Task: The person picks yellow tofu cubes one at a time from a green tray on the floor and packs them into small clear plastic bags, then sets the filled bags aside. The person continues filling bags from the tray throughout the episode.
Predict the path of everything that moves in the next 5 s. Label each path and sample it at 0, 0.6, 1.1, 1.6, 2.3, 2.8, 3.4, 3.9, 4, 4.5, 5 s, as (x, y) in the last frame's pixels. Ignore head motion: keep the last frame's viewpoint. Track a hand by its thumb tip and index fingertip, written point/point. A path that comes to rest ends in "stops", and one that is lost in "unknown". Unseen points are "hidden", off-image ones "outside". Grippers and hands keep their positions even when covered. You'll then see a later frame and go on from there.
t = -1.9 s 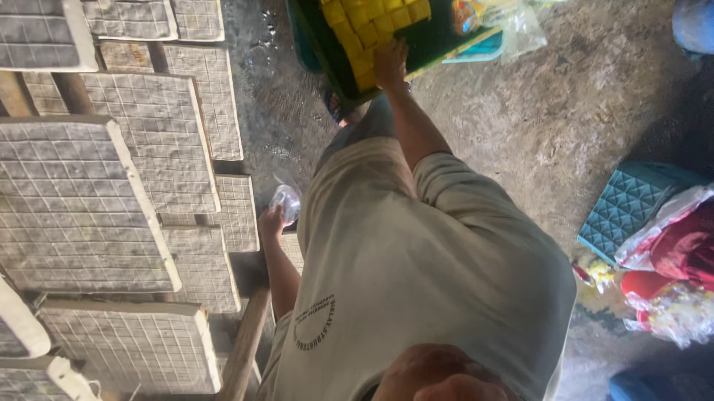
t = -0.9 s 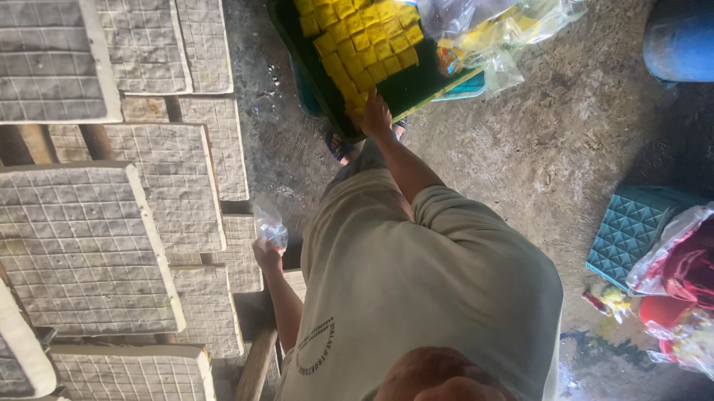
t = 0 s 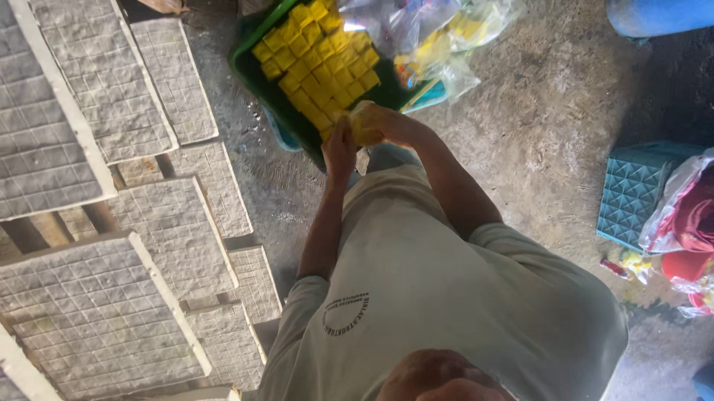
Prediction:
clear plastic bag: (363, 123) (416, 38) (397, 33) stops
clear plastic bag: hidden hidden (378, 92) (328, 131) (308, 259) (300, 236) (274, 230) (337, 117) (351, 112) (378, 108) (394, 94)
handful of yellow tofu cubes: (364, 126) (380, 77) (394, 32) stops
handful of yellow tofu cubes: hidden hidden hidden (361, 53) (367, 50) (351, 75) (337, 91) (381, 137) (378, 138) (376, 104) (387, 92)
left hand: (348, 121)/(346, 112) (420, 6)/outside (379, 90)/(361, 87) (303, 151)/(293, 146) (310, 270)/(301, 272) (294, 243)/(284, 236) (283, 247)/(272, 242) (340, 146)/(344, 142) (350, 140)/(349, 129) (387, 104)/(389, 98) (392, 94)/(365, 69)
right hand: (358, 119)/(348, 111) (465, 8)/(459, 16) (379, 98)/(383, 104) (337, 132)/(326, 131) (350, 45)/(366, 31) (338, 69)/(348, 47) (318, 88)/(339, 54) (379, 106)/(354, 112) (370, 119)/(354, 121) (394, 54)/(392, 53) (372, 13)/(364, 4)

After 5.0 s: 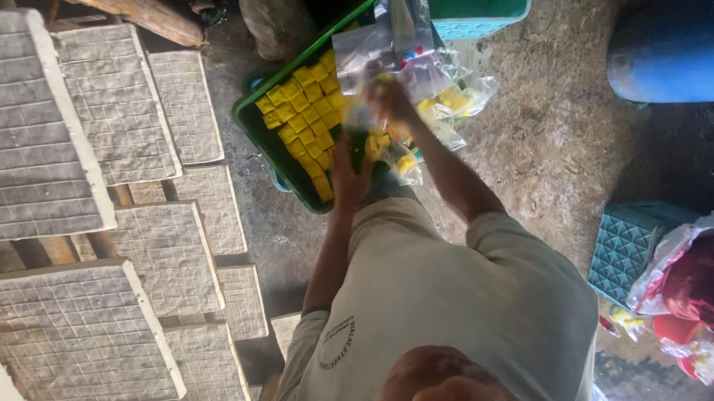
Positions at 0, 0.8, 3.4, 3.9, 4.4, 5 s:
clear plastic bag: (359, 115) (315, 202) (303, 281) (288, 305) (266, 277) (275, 290)
handful of yellow tofu cubes: hidden hidden (399, 211) (309, 188) (317, 199) (317, 192)
left hand: (372, 158)/(348, 135) (315, 228)/(310, 223) (311, 277)/(306, 273) (299, 300)/(296, 298) (266, 273)/(262, 271) (282, 283)/(277, 280)
right hand: (354, 91)/(348, 81) (310, 239)/(309, 227) (388, 198)/(389, 192) (293, 184)/(303, 173) (303, 194)/(308, 179) (301, 197)/(321, 179)

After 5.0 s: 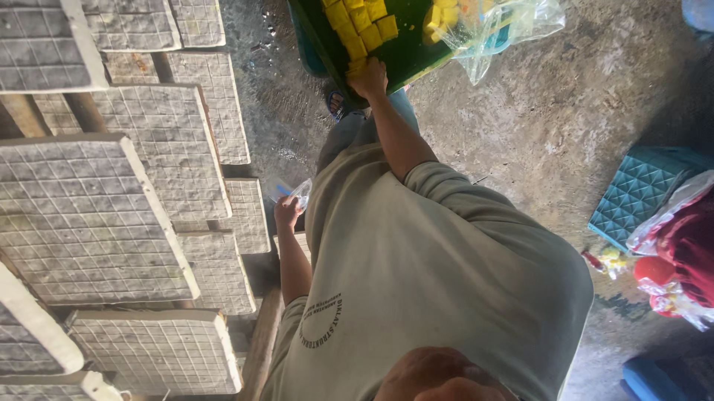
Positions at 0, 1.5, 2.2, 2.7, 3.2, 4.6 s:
clear plastic bag: (291, 193) (277, 196) (360, 89) (401, 32) (388, 79) hidden
clear plastic bag: hidden hidden hidden hidden outside (399, 74)
handful of yellow tofu cubes: (358, 69) hidden (399, 80) (404, 32) (391, 71) hidden
left hand: (301, 186)/(294, 183) (269, 194)/(263, 191) (354, 69)/(361, 69) (394, 43)/(392, 32) (366, 120)/(369, 118) (395, 53)/(389, 53)

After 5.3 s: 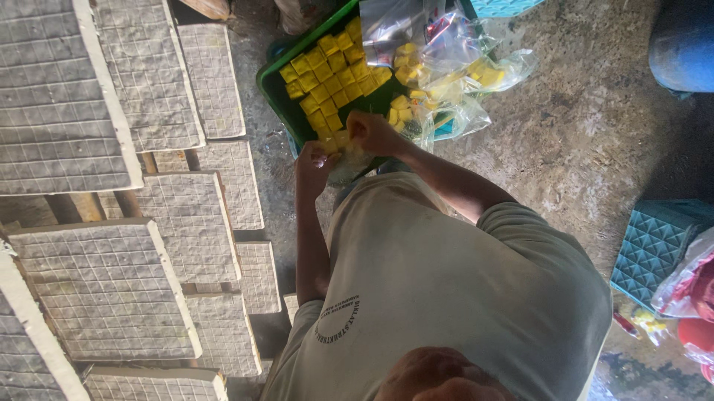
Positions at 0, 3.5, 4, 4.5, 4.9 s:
clear plastic bag: (344, 158) (317, 258) (323, 266) (333, 156) (375, 129)
handful of yellow tofu cubes: hidden (383, 18) (365, 36) (374, 138) (378, 132)
left hand: (337, 156)/(326, 148) (330, 256)/(313, 260) (307, 269)/(308, 270) (327, 157)/(323, 149) (363, 123)/(364, 115)
right hand: (352, 141)/(350, 130) outside (333, 5)/outside (360, 99)/(343, 102) (378, 115)/(369, 116)

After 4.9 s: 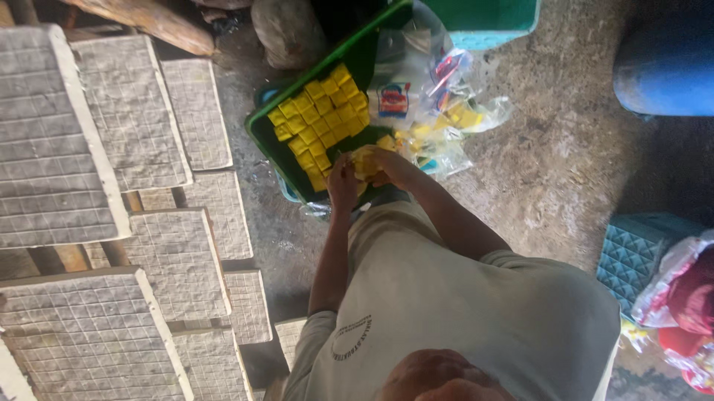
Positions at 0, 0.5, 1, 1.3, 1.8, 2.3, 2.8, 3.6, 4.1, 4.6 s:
clear plastic bag: (363, 164) (376, 112) (377, 45) (361, 71) stops
clear plastic bag: hidden hidden (413, 102) (396, 116) (305, 205) (294, 274) (300, 321) (292, 305) stops
handful of yellow tofu cubes: (365, 164) (370, 117) (373, 61) (365, 77) stops
handful of yellow tofu cubes: hidden hidden hidden hidden hidden (347, 123) (350, 120) (339, 129) (328, 132) (330, 131)
stack of printed plastic bags: (404, 84) (397, 76) (420, 68) (398, 108) stops
left hand: (350, 162)/(351, 153) (374, 104)/(375, 99) (407, 51)/(388, 11) (392, 139)/(384, 132) (290, 212)/(282, 210) (306, 294)/(297, 278) (302, 310)/(300, 312) (290, 315)/(281, 310) stops
right hand: (365, 154)/(356, 154) (403, 32)/outside (449, 89)/(450, 75) (390, 137)/(392, 142) (315, 206)/(316, 205) (346, 106)/(358, 96) (335, 97)/(351, 90) (325, 117)/(346, 104) (315, 123)/(330, 107) (317, 118)/(337, 103)

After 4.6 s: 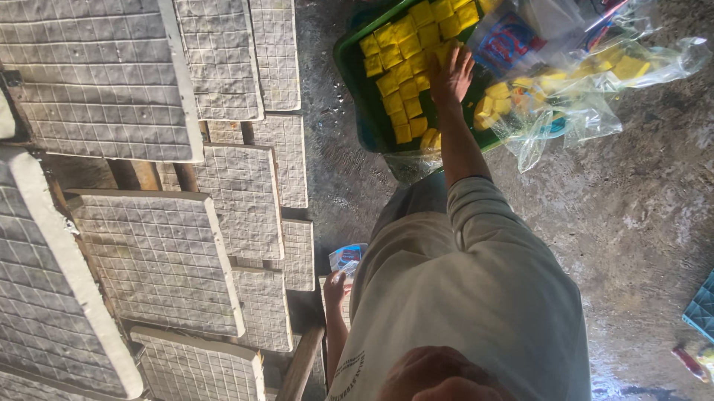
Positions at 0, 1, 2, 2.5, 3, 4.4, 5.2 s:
clear plastic bag: (347, 261) (338, 239) (486, 124) (493, 91) (491, 75) stops
clear plastic bag: hidden hidden hidden hidden (574, 50) (419, 135) (370, 202)
handful of yellow tofu cubes: (440, 58) (426, 54) (487, 126) (481, 92) (490, 77) stops
stack of printed plastic bags: (524, 31) (524, 31) (524, 31) (533, 32) (563, 25) stops
left hand: (346, 265)/(342, 261) (321, 244)/(323, 241) (483, 107)/(482, 104) (514, 87)/(512, 83) (449, 124)/(447, 110) (366, 145)/(360, 142) (353, 214)/(349, 206)
right hand: (427, 38)/(458, 19) (405, 63)/(435, 30) (506, 92)/(487, 96) outside (624, 37)/(639, 34) (420, 150)/(439, 154) (396, 177)/(391, 165)

